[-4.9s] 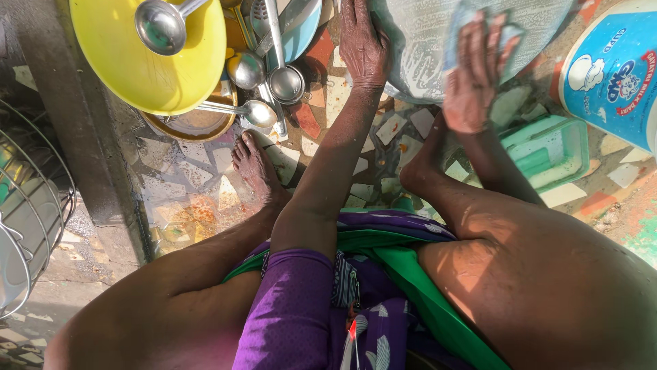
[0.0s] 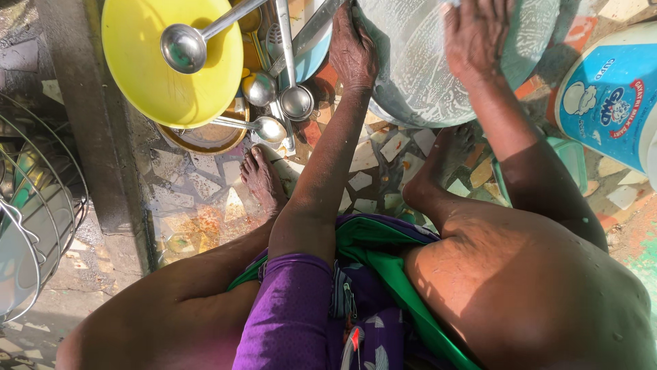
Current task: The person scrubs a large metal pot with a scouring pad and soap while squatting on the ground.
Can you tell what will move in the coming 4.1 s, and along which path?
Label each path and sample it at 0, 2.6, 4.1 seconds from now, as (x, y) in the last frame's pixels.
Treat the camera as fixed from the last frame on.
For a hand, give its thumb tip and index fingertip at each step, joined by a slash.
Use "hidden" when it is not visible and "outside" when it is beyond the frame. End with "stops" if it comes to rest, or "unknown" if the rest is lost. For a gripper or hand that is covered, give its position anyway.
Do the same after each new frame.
blue scouring pad: (474, 8) hidden (464, 84)
left hand: (356, 23)/outside (353, 22)/outside (391, 22)/outside
right hand: (449, 5)/outside (449, 5)/outside (449, 93)/(453, 64)

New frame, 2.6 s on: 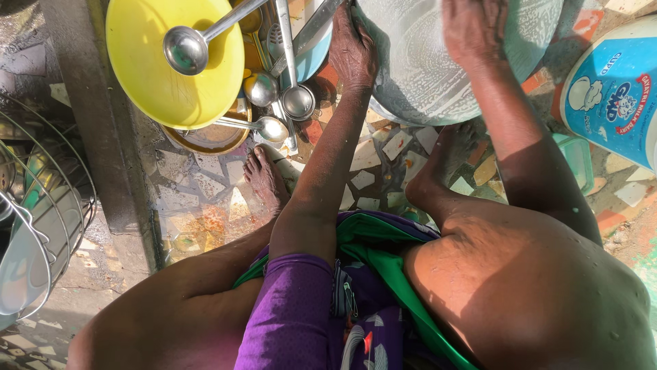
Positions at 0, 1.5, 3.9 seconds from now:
blue scouring pad: hidden (468, 81) (519, 9)
left hand: (355, 21)/outside (393, 20)/outside (355, 30)/outside
right hand: (452, 1)/outside (452, 90)/(457, 61) (482, 37)/(496, 2)

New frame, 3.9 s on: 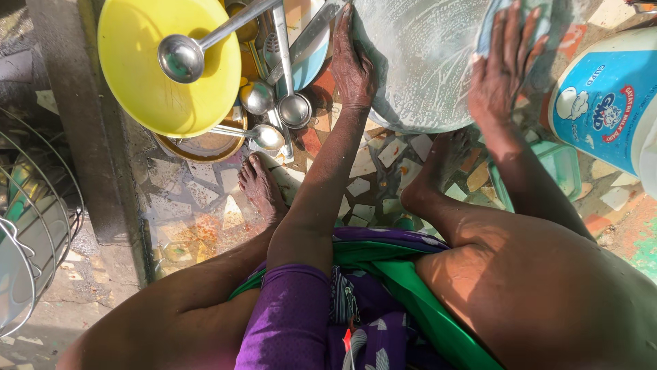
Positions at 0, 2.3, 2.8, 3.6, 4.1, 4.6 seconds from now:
large round metal pot: (447, 49) (452, 51) (449, 49) (462, 45) (452, 48) (455, 55)
blue scouring pad: (511, 29) hidden (507, 58) (424, 22) (419, 68) (439, 99)
left hand: (353, 43)/(347, 11) (356, 49)/(344, 17) (355, 42)/(343, 10) (358, 41)/(347, 10) (361, 45)/(350, 10) (385, 34)/(375, 1)

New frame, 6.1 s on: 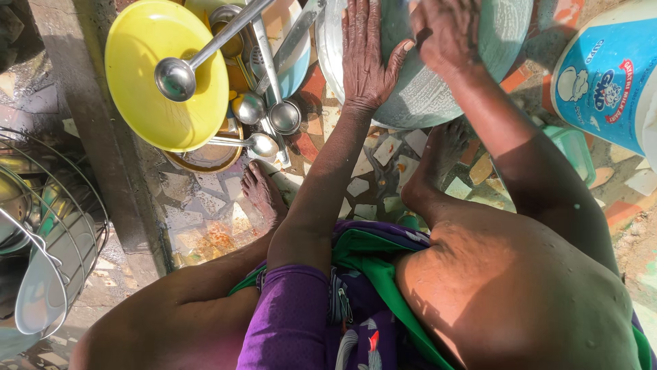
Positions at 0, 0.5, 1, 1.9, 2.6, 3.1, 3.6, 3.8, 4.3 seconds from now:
large round metal pot: (424, 46) (412, 50) (415, 55) (421, 57) (423, 54) (417, 52) (410, 54) (420, 44) (423, 42)
blue scouring pad: hidden hidden hidden (434, 82) (434, 82) (415, 77) (438, 93) (439, 80) hidden
left hand: (415, 44)/outside (388, 30)/outside (392, 29)/(368, 0) (397, 32)/(375, 3) (434, 62)/(414, 9) (446, 86)/(460, 44) (430, 74)/(428, 32) (387, 59)/(392, 14) (338, 50)/(328, 14)

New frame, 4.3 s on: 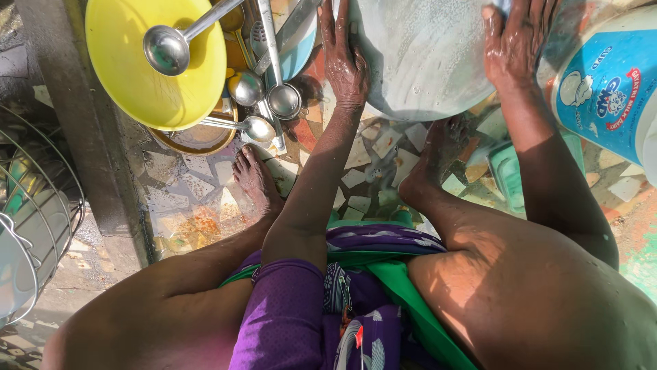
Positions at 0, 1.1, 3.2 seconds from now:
large round metal pot: (436, 41) (445, 63) hidden
blue scouring pad: hidden (528, 81) (523, 160)

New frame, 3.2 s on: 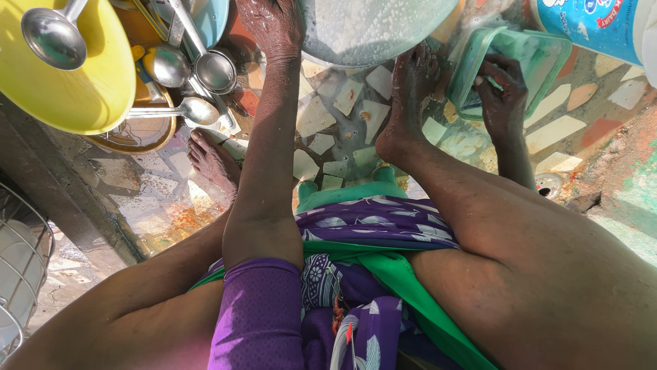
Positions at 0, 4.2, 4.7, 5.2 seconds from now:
blue scouring pad: (491, 80) hidden outside outside

